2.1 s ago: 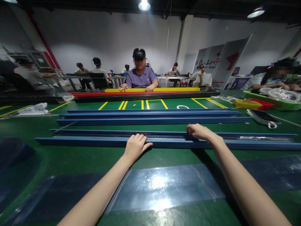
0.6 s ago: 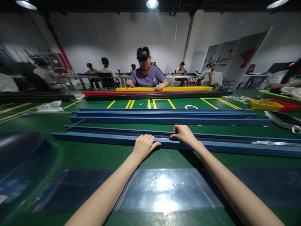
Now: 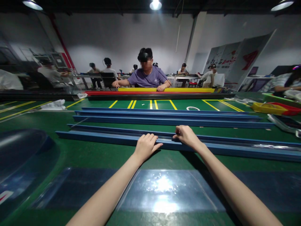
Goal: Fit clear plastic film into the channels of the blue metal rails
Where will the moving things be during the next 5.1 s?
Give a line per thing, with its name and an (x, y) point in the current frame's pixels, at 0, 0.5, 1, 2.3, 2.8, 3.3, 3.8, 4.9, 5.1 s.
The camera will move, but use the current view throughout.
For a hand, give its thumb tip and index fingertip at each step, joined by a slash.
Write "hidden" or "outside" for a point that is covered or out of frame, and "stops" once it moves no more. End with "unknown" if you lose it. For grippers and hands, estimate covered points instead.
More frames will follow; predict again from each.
blue metal channel rail: (186, 141) (201, 142) stops
right hand: (174, 137)/(177, 135) (191, 138)/(193, 136) (185, 138)/(187, 135) (176, 137)/(178, 135) stops

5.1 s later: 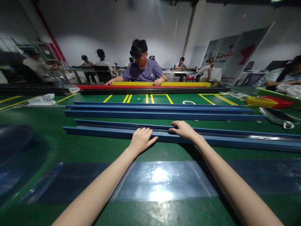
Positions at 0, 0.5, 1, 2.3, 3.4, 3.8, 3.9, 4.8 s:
blue metal channel rail: (193, 136) (193, 136) (193, 136) (205, 136) stops
right hand: (170, 129)/(173, 130) (170, 129)/(173, 130) (170, 129)/(173, 130) (187, 130)/(187, 131) (172, 129)/(174, 128) stops

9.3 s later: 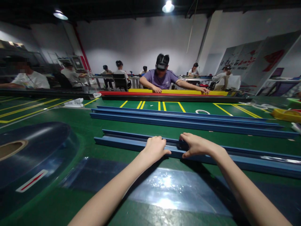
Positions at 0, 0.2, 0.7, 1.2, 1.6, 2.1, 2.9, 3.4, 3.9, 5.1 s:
blue metal channel rail: (219, 156) (215, 159) (212, 160) (206, 157) (205, 157) (205, 158) (200, 156) (199, 156) (199, 156) (225, 160)
left hand: (171, 153)/(163, 147) (171, 158)/(164, 151) (157, 147)/(153, 151) (143, 147)/(143, 150) (134, 144)/(132, 147) (122, 142)/(121, 147) (109, 141)/(110, 144) (104, 140)/(107, 143) (100, 139)/(100, 144) (206, 168)/(198, 146)
right hand: (184, 157)/(180, 143) (187, 161)/(180, 146) (184, 163)/(179, 143) (158, 145)/(158, 144) (152, 143)/(152, 142) (152, 143)/(152, 142) (151, 143)/(152, 142) (152, 143)/(153, 143) (152, 143)/(153, 143) (208, 144)/(205, 146)

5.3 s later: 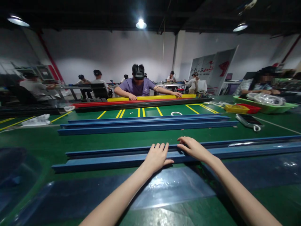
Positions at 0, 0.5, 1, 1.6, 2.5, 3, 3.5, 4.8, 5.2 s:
blue metal channel rail: (187, 153) (186, 148) (161, 143) (154, 137) (157, 133) (153, 132) stops
blue metal channel rail: (150, 119) (150, 119) (150, 119) (150, 119) (150, 119) (150, 119) (150, 122) (152, 116) (151, 125)
left hand: (175, 163)/(169, 144) (159, 155)/(156, 141) (134, 149)/(134, 138) (129, 139)/(131, 131) (127, 130)/(127, 127) (133, 120)/(133, 121) (143, 120)/(142, 118) (139, 119)/(139, 111) (136, 128)/(136, 118)
right hand: (178, 145)/(177, 143) (183, 154)/(181, 139) (175, 148)/(173, 135) (166, 139)/(165, 129) (163, 135)/(164, 126) (164, 123)/(164, 120) (159, 120)/(161, 118) (158, 118)/(161, 111) (159, 128)/(162, 120)

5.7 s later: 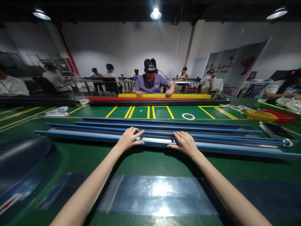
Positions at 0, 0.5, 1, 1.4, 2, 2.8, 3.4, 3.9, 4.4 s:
blue metal channel rail: (158, 141) (151, 143) (140, 146) (130, 146) (125, 145) (85, 141) (75, 140) (73, 140) (73, 142)
left hand: (143, 143)/(144, 131) (136, 146)/(137, 135) (124, 144)/(125, 136) (145, 139)/(147, 137) (157, 144)/(156, 142) (122, 141)/(125, 138) (154, 143)/(154, 139) (159, 145)/(158, 141) (159, 145)/(158, 140)
right hand: (168, 145)/(172, 135) (159, 149)/(167, 141) (146, 151)/(156, 144) (141, 152)/(149, 141) (186, 143)/(185, 142) (192, 144)/(192, 147) (180, 142)/(181, 145) stops

